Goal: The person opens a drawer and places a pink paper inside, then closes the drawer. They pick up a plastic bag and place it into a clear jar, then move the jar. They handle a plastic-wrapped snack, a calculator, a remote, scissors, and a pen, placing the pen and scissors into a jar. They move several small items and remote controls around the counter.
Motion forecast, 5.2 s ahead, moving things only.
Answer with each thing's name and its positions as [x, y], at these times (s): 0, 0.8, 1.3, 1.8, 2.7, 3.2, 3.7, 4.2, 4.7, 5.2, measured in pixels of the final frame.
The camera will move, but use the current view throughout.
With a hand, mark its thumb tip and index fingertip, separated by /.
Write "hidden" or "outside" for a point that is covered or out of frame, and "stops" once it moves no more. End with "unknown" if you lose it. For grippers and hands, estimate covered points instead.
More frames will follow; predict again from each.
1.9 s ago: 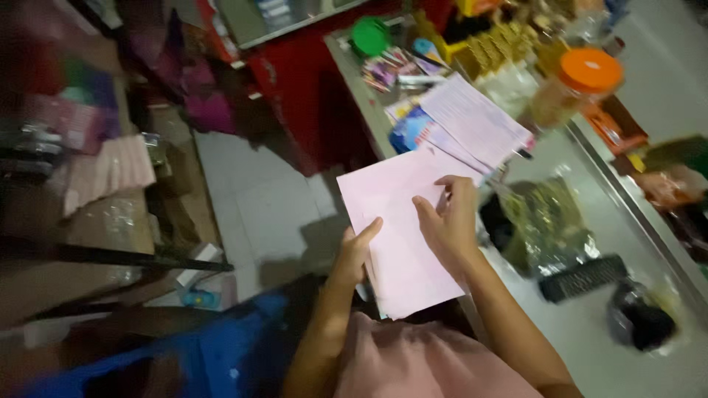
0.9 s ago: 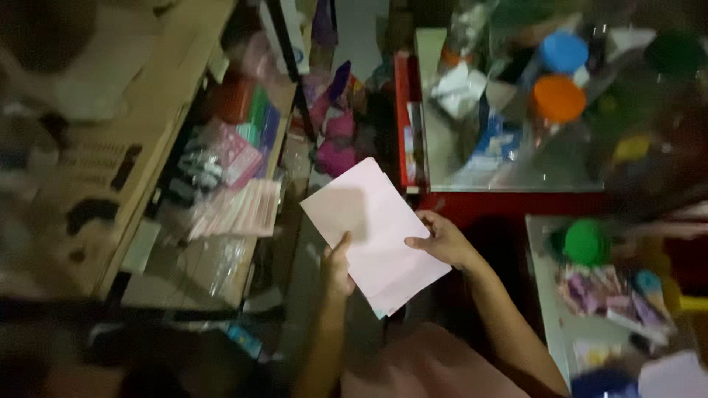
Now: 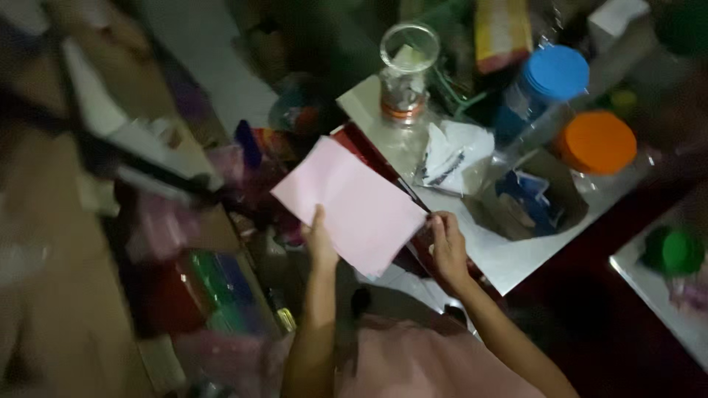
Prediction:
stack of plain pink paper: [348, 206] [321, 159] [325, 160] [329, 155] [339, 127] [339, 127] hidden hidden hidden hidden
red drawer: [407, 199] [332, 207] [332, 197] [332, 197] [329, 178] [341, 163] [350, 164] [372, 153] [372, 153] hidden
left hand: [320, 206]/[319, 198] [295, 154]/[295, 156] [301, 164]/[296, 160] [309, 152]/[272, 148] [332, 158]/[308, 139] [347, 147]/[328, 126] [349, 141]/[328, 125] [387, 163]/[375, 144] [616, 343]/[658, 333] [690, 306]/[697, 281]
right hand: [437, 221]/[432, 221] [360, 227]/[367, 225] [369, 185]/[373, 194] [370, 185]/[377, 180] [359, 176]/[373, 160] [370, 194]/[374, 179] [390, 192]/[394, 189] [441, 197]/[443, 203] [629, 295]/[579, 259] outside

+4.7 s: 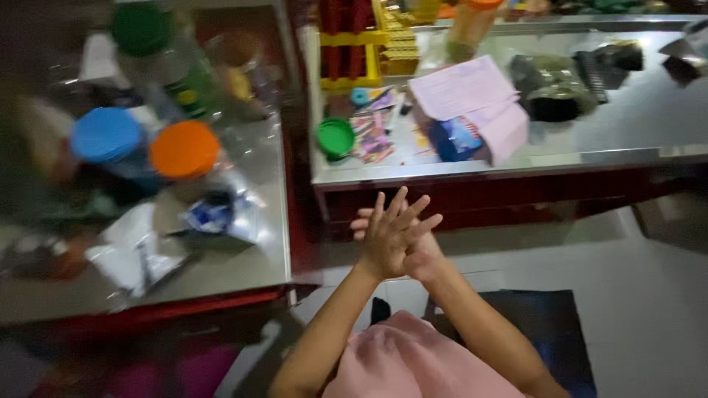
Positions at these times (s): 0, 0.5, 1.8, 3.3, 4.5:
bunch of printed pink forms: [470, 99] [470, 99] [586, 98] [508, 131] [505, 120]
left hand: [429, 250]/[438, 218] [444, 165]/[434, 145] [504, 77]/[491, 72] [505, 107]/[490, 73] [502, 66]/[511, 80]
right hand: [410, 203]/[367, 210] [505, 173]/[513, 173] [627, 71]/[628, 65] [550, 92]/[565, 79] [586, 73]/[558, 76]

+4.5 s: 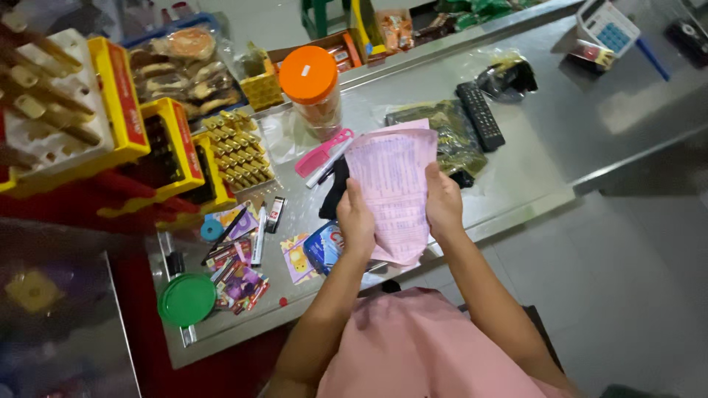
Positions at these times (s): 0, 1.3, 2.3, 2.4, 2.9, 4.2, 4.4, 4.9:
bunch of printed pink forms: [393, 192] outside outside outside outside outside outside outside
left hand: [350, 181]/[369, 182] outside [221, 383]/[216, 380] [223, 383]/[218, 379] outside outside outside outside
right hand: [434, 166]/[412, 169] [273, 371]/[269, 353] [239, 396]/[237, 384] [226, 384]/[230, 378] [222, 390]/[232, 389] outside outside outside

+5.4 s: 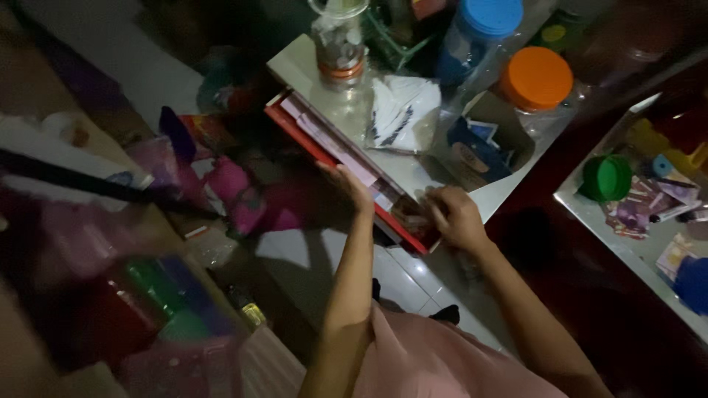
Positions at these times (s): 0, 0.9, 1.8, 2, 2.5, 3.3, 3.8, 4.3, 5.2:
red drawer: [345, 179] [339, 175] [333, 192] stops
open blue carton of sachets: [487, 142] [487, 142] [475, 182] [405, 131] [267, 57] [275, 68] [303, 103] [311, 110] [309, 118]
clear plastic bag of white packets: [404, 113] [404, 113] [404, 113] [385, 106] [352, 95] [350, 84] [324, 62] outside outside
left hand: [338, 166]/[317, 162] [345, 161]/[310, 155] [474, 226]/[415, 151] [421, 187]/[344, 121] [308, 111]/[234, 54] [311, 128]/[244, 62] [343, 154]/[297, 79] [347, 153]/[298, 79] [344, 158]/[297, 73]
right hand: [432, 205]/[430, 193] [431, 207]/[428, 211] [439, 220]/[480, 181] [397, 192]/[450, 130] [360, 149]/[398, 107] [387, 140]/[406, 106] [390, 76]/[388, 98] [340, 112]/[332, 51] [333, 100]/[332, 61]

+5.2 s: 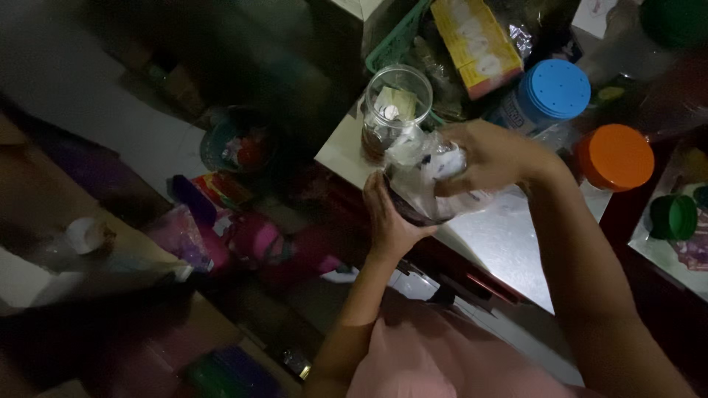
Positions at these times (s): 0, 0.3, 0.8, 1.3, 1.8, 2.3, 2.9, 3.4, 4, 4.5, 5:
open blue carton of sachets: [407, 208] [401, 199] [415, 214] [432, 232] [432, 232] [426, 214] [415, 208] [407, 207] [411, 195] stops
clear plastic bag of white packets: [429, 171] [431, 157] [429, 157] [434, 162] [478, 149] [457, 153] [427, 57] [370, 32] [382, 32] stops
clear jar with plain orange lid: [603, 160] [603, 160] [603, 160] [603, 160] [603, 160] [603, 160] [603, 160] [603, 160] [603, 160] [603, 160] [642, 185]
left hand: [438, 224]/[377, 170] [435, 220]/[366, 169] [419, 200]/[347, 159] [429, 192]/[366, 130] [455, 259]/[370, 195] [452, 229]/[388, 199] [450, 232]/[370, 206] [441, 224]/[365, 203] [479, 234]/[410, 223] [567, 227]/[543, 192] [587, 184]/[543, 161]
right hand: [439, 195]/[420, 158] [444, 170]/[435, 124] [430, 197]/[465, 160] [441, 215]/[468, 150] [473, 188]/[497, 147] [454, 183]/[500, 151] [457, 49]/[447, 50] [380, 44]/[414, 20] [514, 138]/[509, 138] [666, 216]/outside [618, 207]/[679, 168]

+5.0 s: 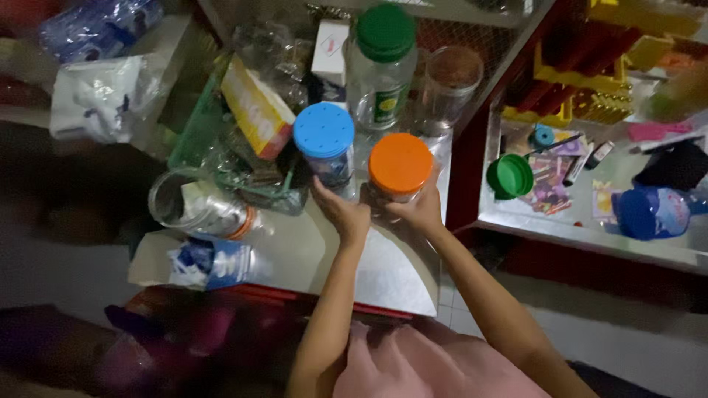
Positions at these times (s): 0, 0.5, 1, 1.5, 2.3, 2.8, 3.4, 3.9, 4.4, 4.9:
clear jar with plain orange lid: [398, 177] [408, 153] [392, 126] [401, 128] [430, 79] [392, 66] [392, 66] [392, 66] hidden hidden
lidless clear jar with yellow item inside: [447, 88] [447, 88] [447, 88] [449, 62] [538, 41] [399, 142] [387, 126] [387, 126] hidden hidden
left hand: [366, 185]/[316, 176] [433, 181]/[389, 144] [417, 151]/[373, 122] [421, 158]/[378, 122] [424, 125]/[401, 103] [361, 163]/[352, 154] [460, 205]/[438, 169] [634, 239]/[638, 210] outside outside
right hand: [387, 203]/[422, 153] [418, 186]/[429, 140] [437, 141]/[458, 102] [438, 86]/[465, 53] [539, 65]/[584, 30] [408, 158]/[424, 134] [452, 175]/[447, 179] outside/[660, 212] outside outside

